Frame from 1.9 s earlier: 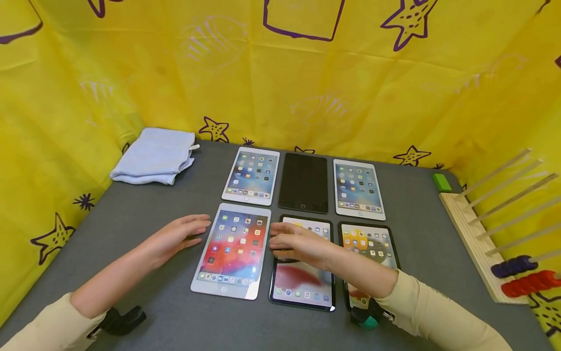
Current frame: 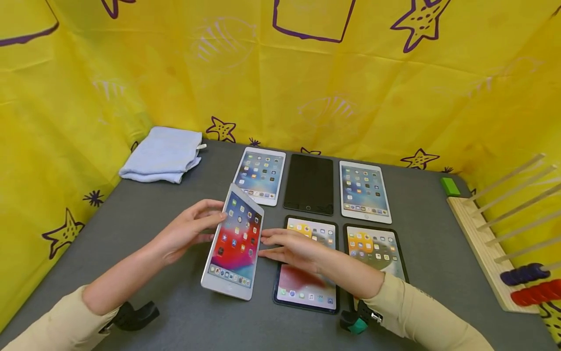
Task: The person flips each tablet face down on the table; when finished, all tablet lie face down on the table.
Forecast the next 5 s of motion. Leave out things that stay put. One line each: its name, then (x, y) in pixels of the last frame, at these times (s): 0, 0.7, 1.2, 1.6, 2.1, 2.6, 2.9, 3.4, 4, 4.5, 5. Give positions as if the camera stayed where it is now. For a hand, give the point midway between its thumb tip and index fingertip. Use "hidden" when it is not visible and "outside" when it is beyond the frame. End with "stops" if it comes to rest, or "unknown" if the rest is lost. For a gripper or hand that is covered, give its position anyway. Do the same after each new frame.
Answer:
large white and gold tablet: (234, 242) (246, 241) (253, 240) (255, 239) (260, 240) (265, 240) (266, 242) (259, 246) (250, 250) (246, 252) (244, 251)
left hand: (220, 210) (242, 208) (252, 210) (251, 217) (259, 267) (268, 280) (273, 281) (276, 290) (273, 296) (270, 294) (267, 286)
right hand: (260, 238) (256, 215) (253, 189) (255, 190) (260, 191) (268, 192) (272, 193) (277, 205) (274, 216) stops

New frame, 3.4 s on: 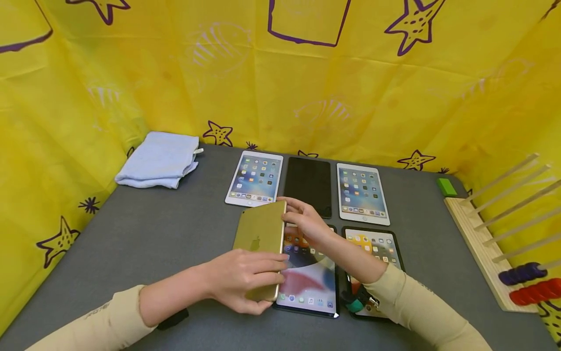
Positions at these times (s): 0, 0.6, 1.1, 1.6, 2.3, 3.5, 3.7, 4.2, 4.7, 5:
large white and gold tablet: (258, 250) (248, 255) (245, 256) (242, 255) stops
left hand: (275, 295) (272, 301) (269, 298) (266, 291) (260, 288) (276, 243) (277, 245) (275, 243) (271, 241) (270, 240)
right hand: (275, 209) (272, 220) (271, 223) (270, 223) (266, 222) (320, 233) (333, 240) (340, 252) stops

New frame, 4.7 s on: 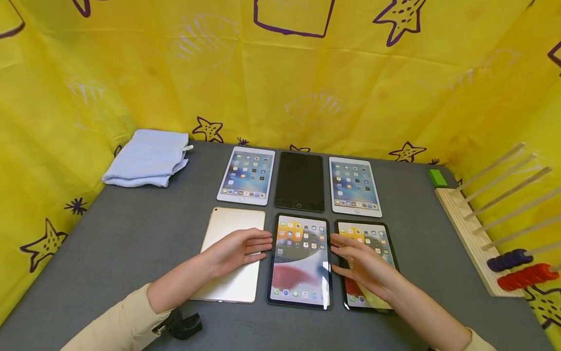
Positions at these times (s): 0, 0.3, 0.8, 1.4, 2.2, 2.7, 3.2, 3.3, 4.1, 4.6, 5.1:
silver tablet with black bezel: (301, 260) (299, 259) (285, 255) (289, 251) (300, 250) (308, 250) (308, 250) (309, 250) (311, 250) (314, 252) (315, 254)
left hand: (263, 237) (263, 236) (259, 231) (272, 227) (297, 225) (307, 228) (309, 239) (311, 249) (323, 295) (331, 293) (309, 282)
right hand: (333, 243) (330, 244) (314, 243) (305, 244) (303, 233) (299, 197) (296, 199) (297, 199) (304, 200) (313, 200) (320, 201)

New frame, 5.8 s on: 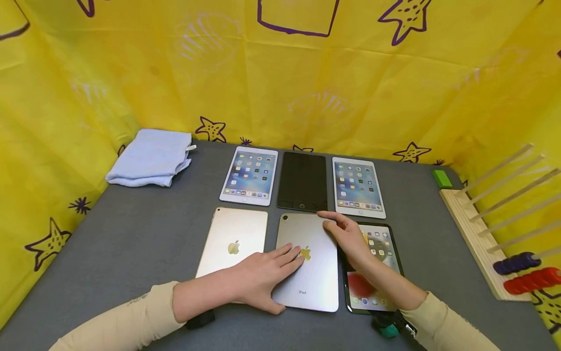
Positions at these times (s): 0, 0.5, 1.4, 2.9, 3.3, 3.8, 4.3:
left hand: (293, 285) (292, 285) (291, 286) (291, 286) (311, 275) (341, 260) (340, 252)
right hand: (319, 217) (320, 218) (320, 219) (317, 219) (333, 210) (368, 221) (394, 237)

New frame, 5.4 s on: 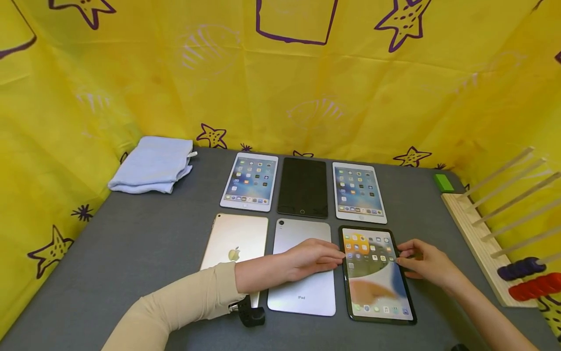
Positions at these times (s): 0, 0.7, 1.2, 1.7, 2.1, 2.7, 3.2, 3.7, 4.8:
silver tablet with black bezel: (376, 274) (368, 267) (361, 261) (357, 256) (362, 256) (364, 257) (365, 256) (370, 258) (378, 264)
left hand: (338, 253) (338, 246) (342, 234) (348, 228) (355, 230) (367, 257) (377, 298) (386, 299) (373, 301)
right hand: (395, 257) (381, 253) (365, 250) (349, 244) (355, 208) (348, 205) (350, 206) (358, 207) (380, 212)

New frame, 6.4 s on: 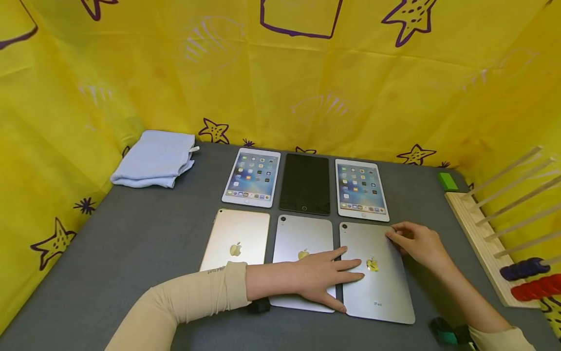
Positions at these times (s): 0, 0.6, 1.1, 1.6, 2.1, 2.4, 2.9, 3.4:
right hand: (388, 234) (379, 225) (342, 216) (306, 216) (273, 206) (266, 199) stops

